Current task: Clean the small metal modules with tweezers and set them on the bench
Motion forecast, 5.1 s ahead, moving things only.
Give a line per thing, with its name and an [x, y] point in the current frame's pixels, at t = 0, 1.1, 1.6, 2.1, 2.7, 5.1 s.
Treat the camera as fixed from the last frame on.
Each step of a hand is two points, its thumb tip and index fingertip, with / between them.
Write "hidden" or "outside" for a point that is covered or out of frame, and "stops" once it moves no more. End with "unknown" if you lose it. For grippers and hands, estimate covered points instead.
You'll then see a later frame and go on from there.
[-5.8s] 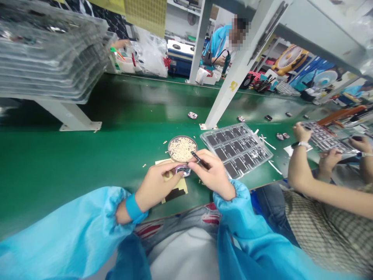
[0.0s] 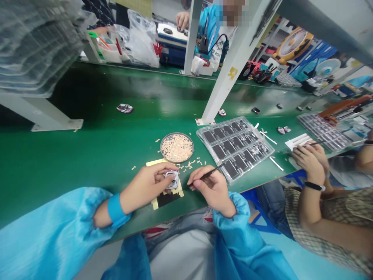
black tweezers: [207, 174] [204, 177] [205, 180] [198, 175] [194, 171] [212, 172]
left hand: [179, 175]/[178, 171] [177, 178]/[178, 170] [176, 178]/[179, 171] [178, 179]/[179, 172] [177, 177]/[179, 170] [173, 168]/[173, 164]
right hand: [193, 181]/[194, 179] [191, 181]/[190, 177] [191, 184]/[191, 184] [183, 179]/[185, 174] [179, 173]/[180, 170] [199, 177]/[198, 173]

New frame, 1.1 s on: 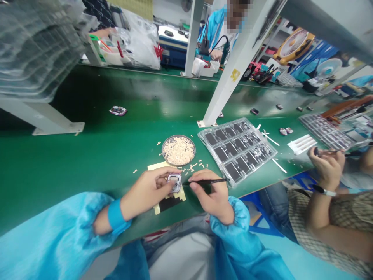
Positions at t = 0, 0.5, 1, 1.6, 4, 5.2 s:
black tweezers: [207, 181] [208, 184] [201, 179] [197, 175] [214, 176] [194, 172]
small purple metal module: [174, 183] [174, 183] [173, 183] [172, 183] [172, 179] [177, 176]
small black screen with flex cable: hidden hidden hidden hidden [197, 173] [178, 176]
left hand: [179, 182]/[180, 174] [178, 182]/[181, 174] [180, 183]/[181, 175] [179, 181]/[181, 173] [175, 172]/[174, 167] [176, 183]/[181, 166]
right hand: [193, 185]/[193, 181] [193, 189]/[194, 188] [185, 183]/[187, 178] [181, 177]/[182, 174] [202, 182]/[200, 177] [182, 177]/[185, 184]

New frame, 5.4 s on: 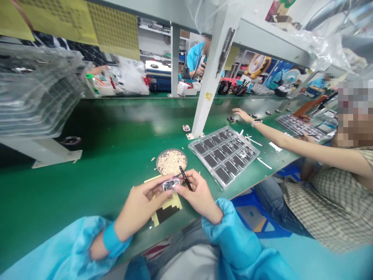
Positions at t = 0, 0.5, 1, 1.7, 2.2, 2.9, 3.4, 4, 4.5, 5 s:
black tweezers: [186, 179] [184, 181] [186, 185] [183, 187] [182, 187] [181, 186] [202, 175] [202, 173] [191, 184] [199, 181]
small purple metal module: [171, 185] [173, 186] [173, 192] [167, 190] [167, 189] [165, 187] [159, 146] [139, 131] stops
small purple metal module: [186, 128] [186, 128] [186, 128] [186, 128] [186, 128] [186, 128] [186, 128] [175, 126] [168, 188] [168, 191]
left hand: [173, 190]/[173, 175] [173, 193]/[174, 180] [171, 194]/[172, 185] [169, 192]/[171, 184] [169, 191]/[172, 184] [166, 187]/[170, 182] [158, 154]/[156, 147] [181, 129]/[173, 128] [175, 187]/[173, 182] [173, 191]/[173, 186]
right hand: [175, 187]/[180, 180] [166, 192]/[176, 186] [163, 193]/[175, 189] [174, 192]/[173, 186] [173, 191]/[171, 187] [172, 191]/[168, 184] [193, 175]/[194, 177] [198, 171]/[193, 181] [182, 192]/[181, 191] [187, 190]/[187, 189]

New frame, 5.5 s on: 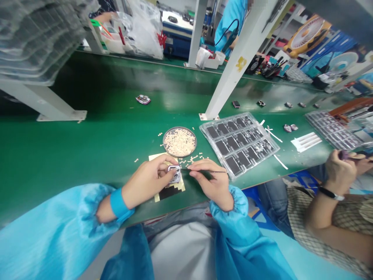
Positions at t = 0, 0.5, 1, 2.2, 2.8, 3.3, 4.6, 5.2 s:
black tweezers: [204, 170] [206, 170] [203, 169] hidden [218, 170] [198, 169] [198, 167] [193, 176]
small black screen with flex cable: hidden hidden hidden hidden [194, 173] [179, 171] [180, 171] hidden
left hand: [178, 173]/[177, 167] [177, 170]/[177, 167] [178, 170]/[179, 166] [179, 171]/[174, 163] [176, 165]/[181, 162] [175, 172]/[182, 161] [182, 177]/[183, 163] [183, 180]/[184, 162]
right hand: [191, 173]/[190, 170] [193, 173]/[192, 170] [191, 174]/[190, 172] [256, 129]/[262, 131] [200, 174]/[200, 169] [183, 174]/[183, 178] [184, 171]/[190, 176] [185, 181]/[181, 169]

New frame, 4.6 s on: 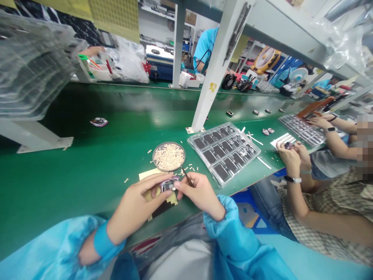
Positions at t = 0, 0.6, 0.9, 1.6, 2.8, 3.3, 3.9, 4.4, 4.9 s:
black tweezers: [188, 178] [183, 188] [182, 192] [177, 205] [181, 176] [178, 173] [194, 170] [179, 183] [172, 174]
small purple metal module: [170, 185] [169, 187] [169, 186] [171, 188] [156, 184] [153, 179] [156, 188] [154, 189] [152, 181]
right hand: [175, 184]/[181, 188] [176, 194]/[172, 183] [177, 192]/[172, 186] [176, 197]/[176, 189] [162, 194]/[169, 187] [160, 192]/[168, 184] [184, 171]/[181, 174] [172, 189]/[172, 182] [168, 180]/[168, 175]

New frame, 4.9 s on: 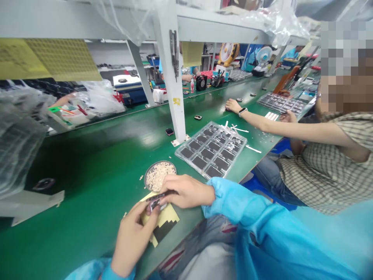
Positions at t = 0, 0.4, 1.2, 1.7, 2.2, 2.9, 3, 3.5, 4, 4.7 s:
black tweezers: [163, 195] [182, 177] [192, 180] [189, 181] [175, 190] [175, 201] [175, 200] [184, 193] [180, 197] [179, 195]
small purple metal module: [156, 204] [126, 174] [103, 161] stops
small purple metal module: [169, 131] [169, 131] [166, 132] [148, 186] [140, 210] [144, 217] [145, 216] [149, 213] stops
left hand: [159, 206]/[158, 198] [127, 173]/[124, 169] [165, 131]/[168, 137] [153, 181]/[154, 182] [146, 203]/[155, 198] [159, 206]/[160, 204] [159, 205]/[158, 204] [163, 204]/[160, 202] [162, 202]/[162, 198] [161, 207]/[162, 198]
right hand: [160, 202]/[160, 197] [177, 181]/[175, 178] [185, 180]/[186, 187] [183, 187]/[182, 187] [168, 199]/[168, 197] [169, 212]/[168, 211] [169, 211]/[170, 212] [177, 198]/[175, 197] [172, 202]/[166, 202] [170, 205]/[167, 202]

